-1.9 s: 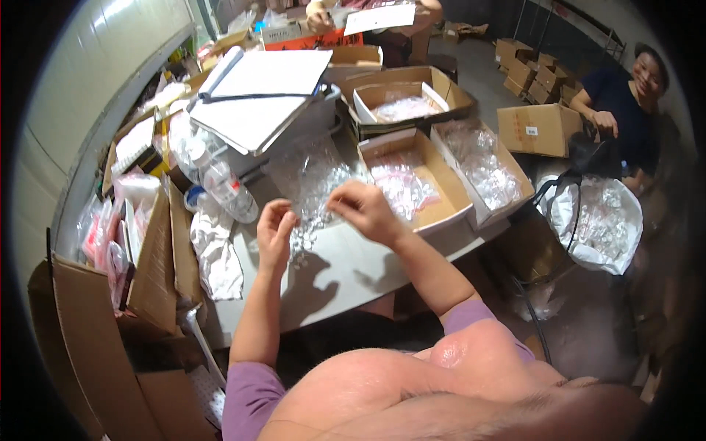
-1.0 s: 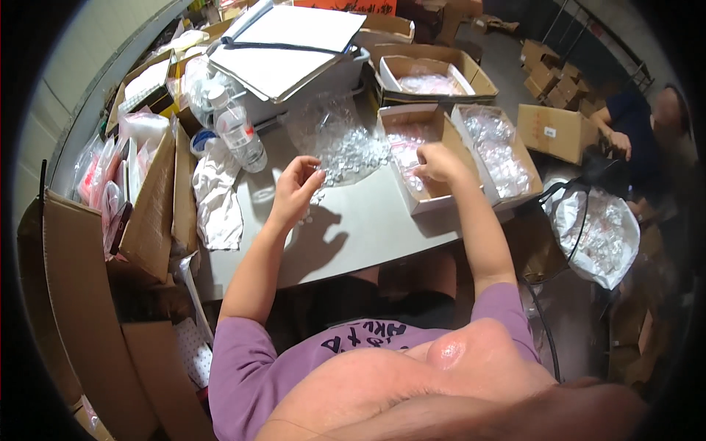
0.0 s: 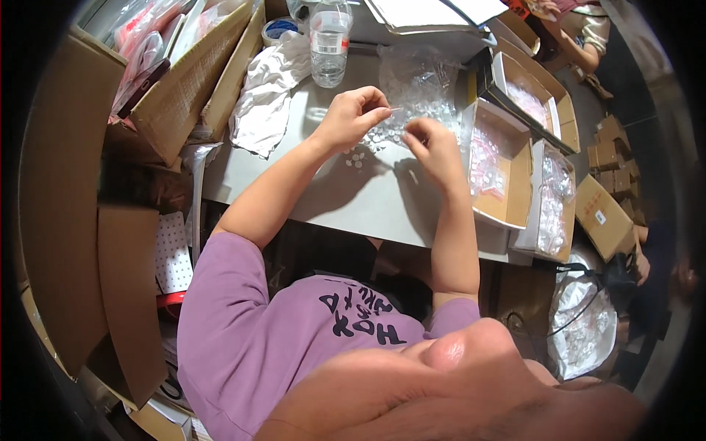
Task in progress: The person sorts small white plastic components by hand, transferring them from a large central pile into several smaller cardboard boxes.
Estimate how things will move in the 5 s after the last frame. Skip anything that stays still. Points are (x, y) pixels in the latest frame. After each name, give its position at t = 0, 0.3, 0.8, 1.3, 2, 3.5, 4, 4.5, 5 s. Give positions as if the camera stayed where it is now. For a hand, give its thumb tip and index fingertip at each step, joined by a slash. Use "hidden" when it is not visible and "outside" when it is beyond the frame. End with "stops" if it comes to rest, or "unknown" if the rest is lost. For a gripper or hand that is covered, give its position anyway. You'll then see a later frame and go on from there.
small clear zip bag: (395, 115) (381, 102) (377, 100) (378, 101) (378, 111) (391, 137) (395, 144) (391, 133) (398, 133)
left hand: (389, 116)/(386, 115) (373, 96)/(378, 88) (375, 95)/(376, 93) (379, 95)/(374, 101) (378, 103)/(374, 108) (403, 158)/(408, 144) (402, 168)/(402, 151) (396, 141)/(398, 125) (387, 134)/(388, 134)
right hand: (404, 138)/(407, 130) (381, 153)/(379, 137) (380, 158)/(376, 145) (381, 156)/(377, 151) (383, 155)/(383, 157) (398, 143)/(395, 134) (404, 143)/(400, 134) (394, 144)/(398, 137) (395, 139)/(405, 131)

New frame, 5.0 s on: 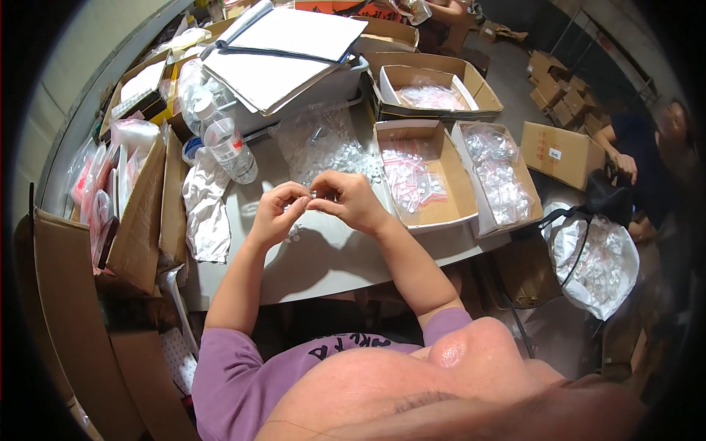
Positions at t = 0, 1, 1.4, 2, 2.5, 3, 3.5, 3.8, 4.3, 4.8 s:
small clear zip bag: (312, 196) (335, 202) (330, 215) (342, 205) (495, 183) hidden hidden hidden hidden hidden
small clear zip bag: hidden hidden hidden hidden hidden hidden (413, 146) (318, 202) (297, 175) (281, 179)
left hand: (306, 201)/(308, 200) (300, 192)/(303, 190) (287, 174)/(288, 169) (294, 174)/(292, 168) (292, 174)/(290, 168) (294, 180)/(291, 173) (315, 181)/(311, 168) (316, 200)/(317, 195) (292, 172)/(295, 168) (270, 166)/(273, 173)
right hand: (309, 204)/(316, 193) (338, 203)/(341, 195) (330, 221)/(328, 206) (341, 205)/(345, 203) (484, 184)/(491, 177) (413, 192)/(414, 183) (410, 158)/(414, 159) (323, 204)/(323, 200) (365, 24)/outside (298, 248)/(292, 236)

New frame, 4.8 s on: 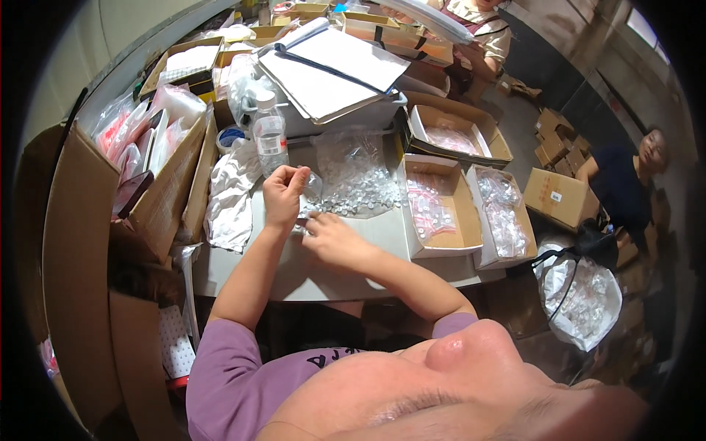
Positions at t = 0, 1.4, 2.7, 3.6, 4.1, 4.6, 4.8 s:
small clear zip bag: (312, 185) (309, 199) (328, 208) (338, 202) (315, 193) (309, 197) (318, 207)
left hand: (306, 171)/(305, 179) (308, 186)/(301, 189) (325, 212)/(314, 210) (348, 215)/(344, 210) (315, 172)/(319, 187) (298, 168)/(317, 190) (316, 186)/(326, 204)
right hand: (314, 254)/(309, 242) (323, 233)/(323, 231) (340, 203)/(336, 196) (338, 204)/(333, 192) (359, 213)/(356, 209) (345, 212)/(348, 208) (344, 192)/(346, 190)

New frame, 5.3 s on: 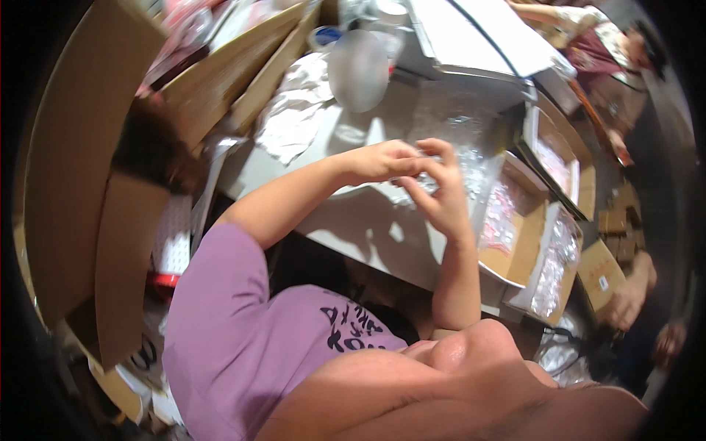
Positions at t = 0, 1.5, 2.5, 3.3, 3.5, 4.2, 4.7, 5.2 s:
small clear zip bag: (417, 174) (408, 156) hidden hidden hidden hidden hidden hidden
small clear zip bag: hidden hidden (501, 233) (519, 225) (527, 221) (425, 161) (410, 159) (400, 131)
left hand: (422, 162)/(418, 179) (402, 140)/(401, 139) (415, 148)/(416, 139) (422, 156)/(422, 151) (429, 169)/(431, 159) (419, 159)/(420, 159) (406, 141)/(405, 145) (400, 119)/(405, 117)
right hand: (404, 178)/(407, 166) (417, 161)/(426, 166) (504, 237)/(511, 226) (524, 226)/(526, 229) (530, 224)/(531, 224) (430, 160)/(432, 156) (415, 168)/(424, 154) (465, 185)/(470, 159)

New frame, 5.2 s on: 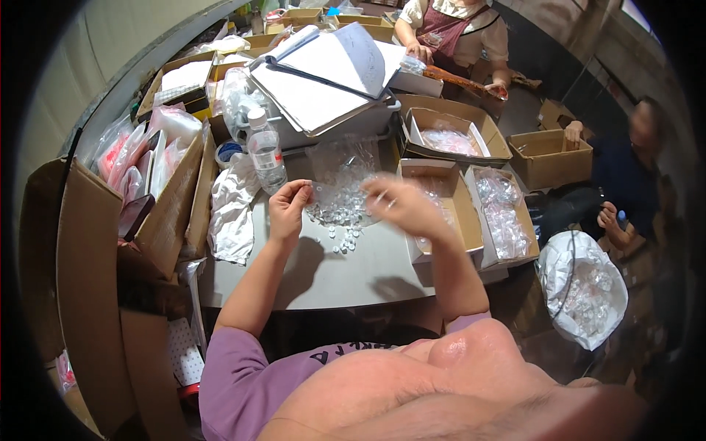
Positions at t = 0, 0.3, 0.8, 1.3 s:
small clear zip bag: (313, 196) (312, 194) (312, 203) (320, 210)
left hand: (308, 187)/(312, 184) (307, 187)/(311, 181) (306, 192)/(305, 202) (316, 201)/(315, 204)
right hand: (375, 207)/(369, 186) (345, 251)/(326, 233) (346, 240)/(345, 238) (345, 229)/(345, 223)

